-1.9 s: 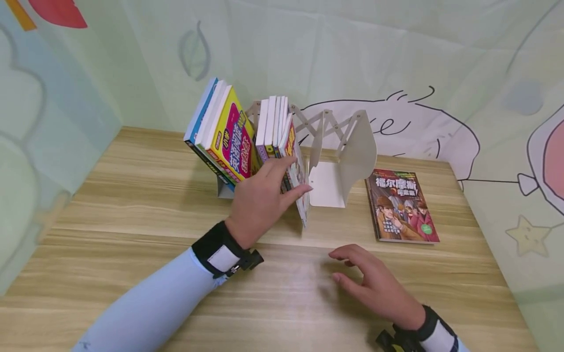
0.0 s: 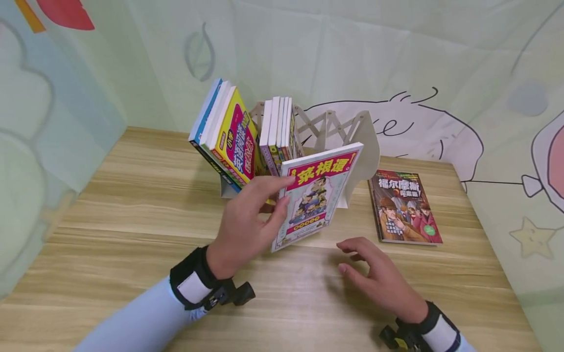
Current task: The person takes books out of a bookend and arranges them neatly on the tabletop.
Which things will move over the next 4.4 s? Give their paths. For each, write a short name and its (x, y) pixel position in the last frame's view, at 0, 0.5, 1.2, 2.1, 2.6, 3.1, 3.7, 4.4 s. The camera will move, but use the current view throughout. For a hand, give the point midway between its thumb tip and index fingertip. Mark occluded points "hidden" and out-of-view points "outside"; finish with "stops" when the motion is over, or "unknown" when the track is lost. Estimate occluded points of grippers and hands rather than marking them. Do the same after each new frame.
white book with pink title banner: (313, 198) (327, 211) (338, 230) (338, 231) (344, 229) (352, 222) (376, 205) (402, 195)
left hand: (281, 193) (293, 213) (302, 225) (298, 221) (297, 220) (291, 216) (291, 219) (293, 226)
right hand: (327, 254) (337, 237) (341, 235) (349, 237) (355, 237) (365, 234) (388, 219) (411, 208)

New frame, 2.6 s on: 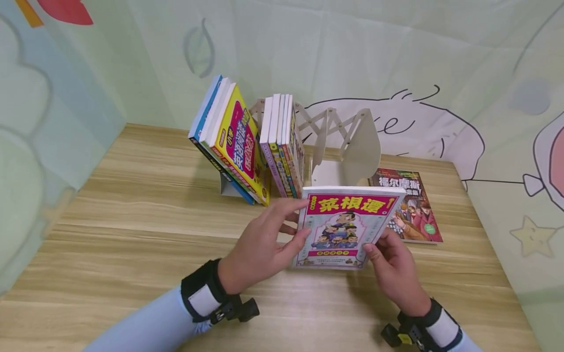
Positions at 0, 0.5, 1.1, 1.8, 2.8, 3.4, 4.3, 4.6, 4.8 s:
white book with pink title banner: (344, 228) (353, 221) (377, 203) (402, 193) (416, 194) (412, 203) (406, 203) stops
left hand: (297, 218) (291, 214) (291, 217) (293, 224) (290, 228) stops
right hand: (355, 235) (365, 232) (388, 217) (412, 207) (432, 204) (432, 204) (421, 203) (419, 206) (417, 207)

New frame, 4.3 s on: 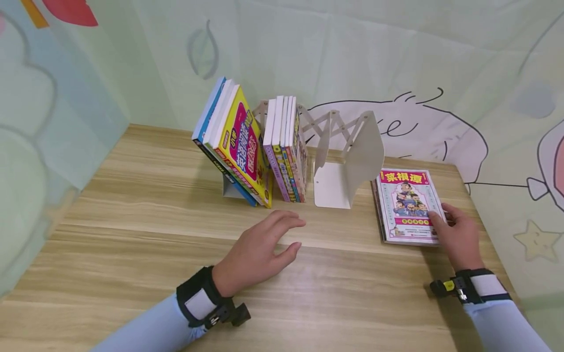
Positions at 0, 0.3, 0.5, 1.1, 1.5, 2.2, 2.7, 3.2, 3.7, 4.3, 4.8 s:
right hand: (424, 206) (421, 208) (420, 210) (420, 208) (386, 215) (339, 234) (326, 242) (328, 244) stops

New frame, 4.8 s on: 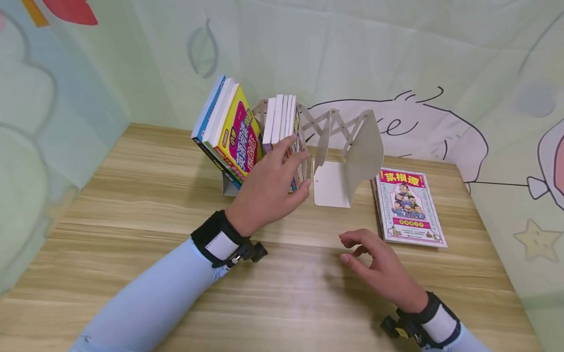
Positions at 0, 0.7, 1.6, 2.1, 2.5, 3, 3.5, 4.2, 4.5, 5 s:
beige book with blue title banner: (296, 145) (300, 149) (300, 156) (300, 167) (300, 171) (296, 174) (299, 183) (311, 203) (315, 212) (324, 232)
left hand: (297, 167) (295, 173) (290, 172) (283, 171) (270, 164) (264, 170) (263, 175) (268, 186) (271, 192) (283, 205)

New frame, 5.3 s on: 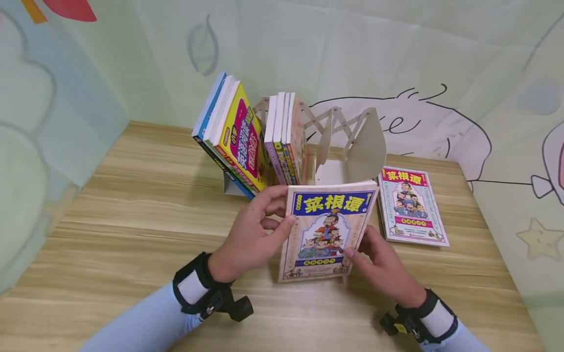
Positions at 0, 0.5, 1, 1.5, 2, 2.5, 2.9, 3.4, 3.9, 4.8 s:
beige book with blue title banner: (324, 234) (325, 236) (326, 236) (329, 234) (345, 224) (373, 214) (400, 205) (421, 196) (421, 200) (412, 205)
right hand: (335, 236) (335, 243) (339, 245) (343, 242) (361, 232) (389, 222) (413, 216) (431, 207) (437, 208) (428, 208)

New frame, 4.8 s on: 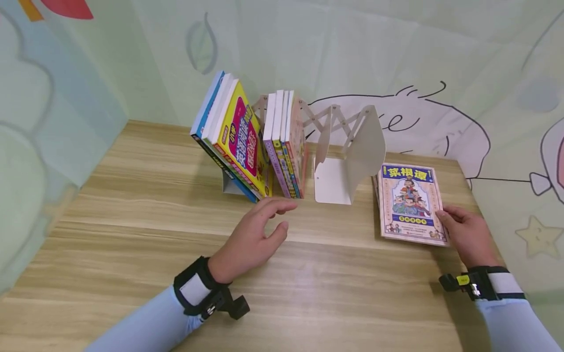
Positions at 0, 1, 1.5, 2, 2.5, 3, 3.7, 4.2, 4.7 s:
left hand: (284, 213) (283, 214) (283, 213) (283, 214) (283, 215) (285, 208) (288, 174) (291, 164) (291, 170)
right hand: (427, 206) (420, 209) (391, 211) (346, 229) (324, 235) (325, 238) (328, 242) stops

